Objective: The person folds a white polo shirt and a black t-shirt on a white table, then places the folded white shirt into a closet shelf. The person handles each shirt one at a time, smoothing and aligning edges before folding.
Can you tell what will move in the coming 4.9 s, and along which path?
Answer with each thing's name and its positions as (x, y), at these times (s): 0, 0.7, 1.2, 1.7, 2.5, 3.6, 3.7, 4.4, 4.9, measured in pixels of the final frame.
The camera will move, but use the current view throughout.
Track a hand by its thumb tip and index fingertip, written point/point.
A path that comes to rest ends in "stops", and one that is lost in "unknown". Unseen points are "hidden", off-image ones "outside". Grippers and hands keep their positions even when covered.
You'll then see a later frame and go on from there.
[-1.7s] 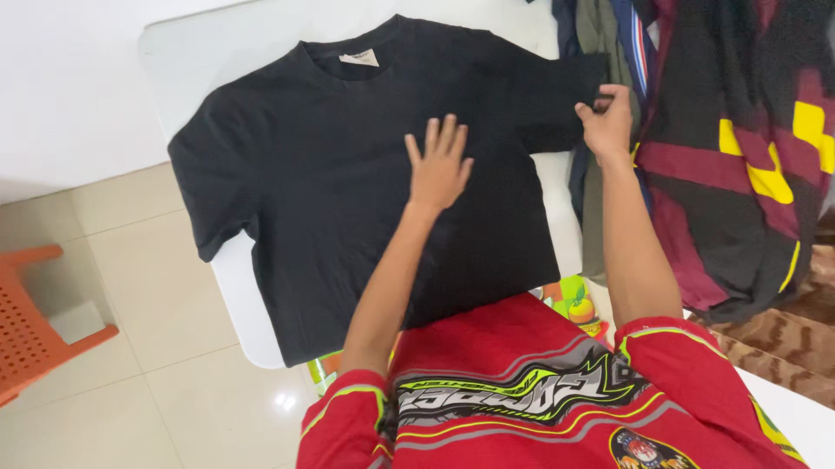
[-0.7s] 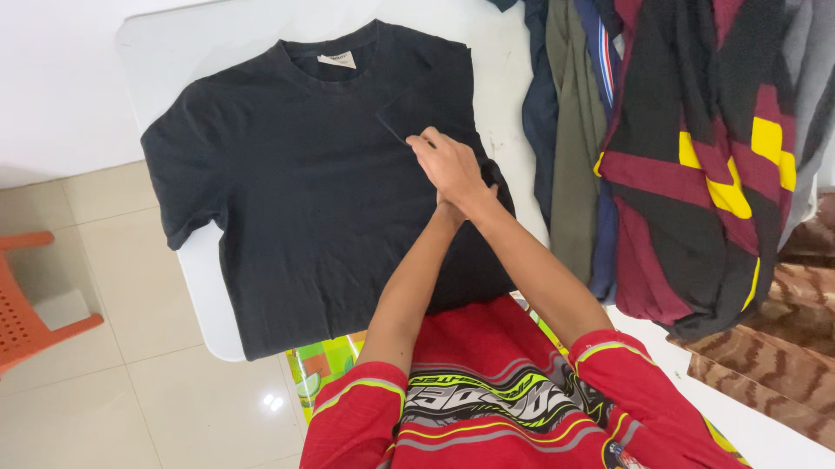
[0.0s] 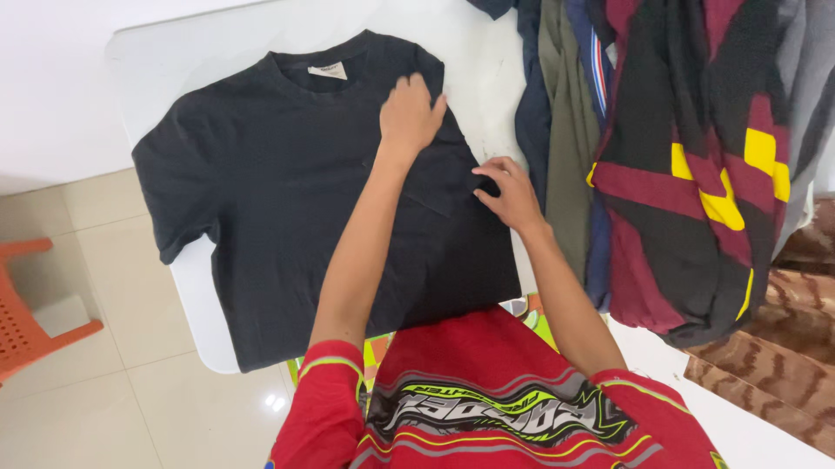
left hand: (443, 106)/(422, 98) (445, 61)/(426, 68) (449, 56)/(433, 42) (452, 84)/(438, 58) (471, 207)/(465, 167) (474, 186)/(442, 124) (473, 190)/(436, 121) (404, 217)/(357, 175) (286, 311)/(244, 305)
right hand: (480, 194)/(477, 169) (503, 179)/(506, 168) (502, 181)/(505, 169) (496, 181)/(497, 166) (481, 170)/(484, 147) (495, 190)/(508, 162) (488, 174)/(499, 136) (430, 196)/(432, 148) (431, 209)/(439, 167)

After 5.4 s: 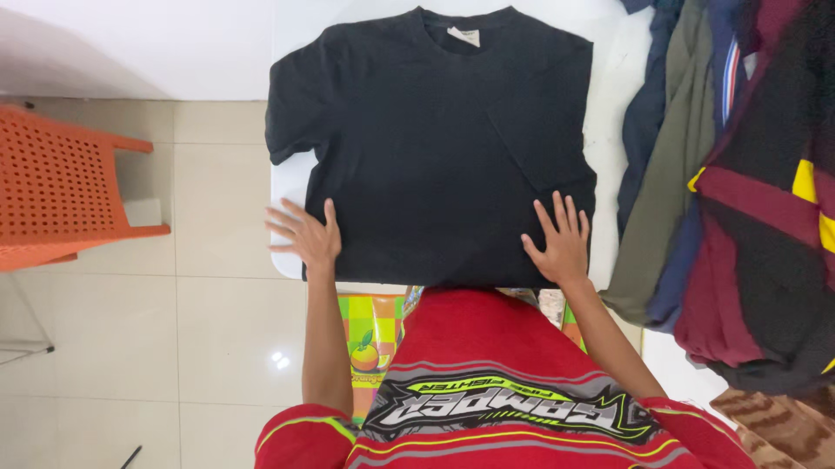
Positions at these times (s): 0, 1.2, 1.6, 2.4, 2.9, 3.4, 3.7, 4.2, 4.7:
left hand: (329, 202)/(280, 200) (333, 158)/(347, 128) (332, 164)/(342, 130) (386, 81)/(371, 40) (375, 172)/(369, 166) (389, 132)/(368, 98) (392, 85)/(369, 47) (403, 115)/(382, 75) (413, 217)/(408, 184)
right hand: (525, 238)/(538, 202) (412, 127)/(435, 116) (368, 187)/(369, 151) (386, 145)/(414, 99) (402, 143)/(410, 112) (389, 135)/(411, 94) (397, 134)/(430, 93) (441, 188)/(467, 153) (469, 221)/(485, 185)

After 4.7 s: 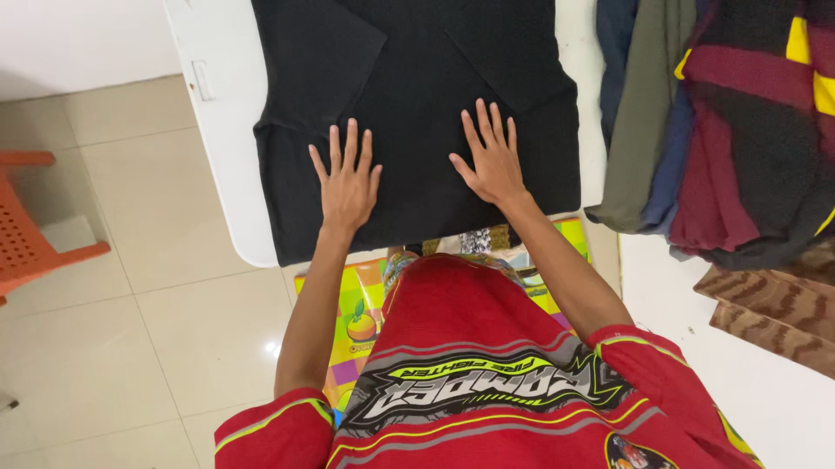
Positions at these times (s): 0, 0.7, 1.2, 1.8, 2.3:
black t-shirt: (415, 85) (426, 105) (427, 113) (437, 129) (423, 99)
left hand: (387, 174)/(373, 138) (304, 251)/(269, 245) (308, 267)/(288, 264) (274, 275)/(259, 264) (259, 153)/(221, 138)
right hand: (449, 165)/(460, 121) (568, 207)/(592, 190) (567, 212)/(584, 198) (613, 185)/(609, 179) (592, 93)/(608, 72)

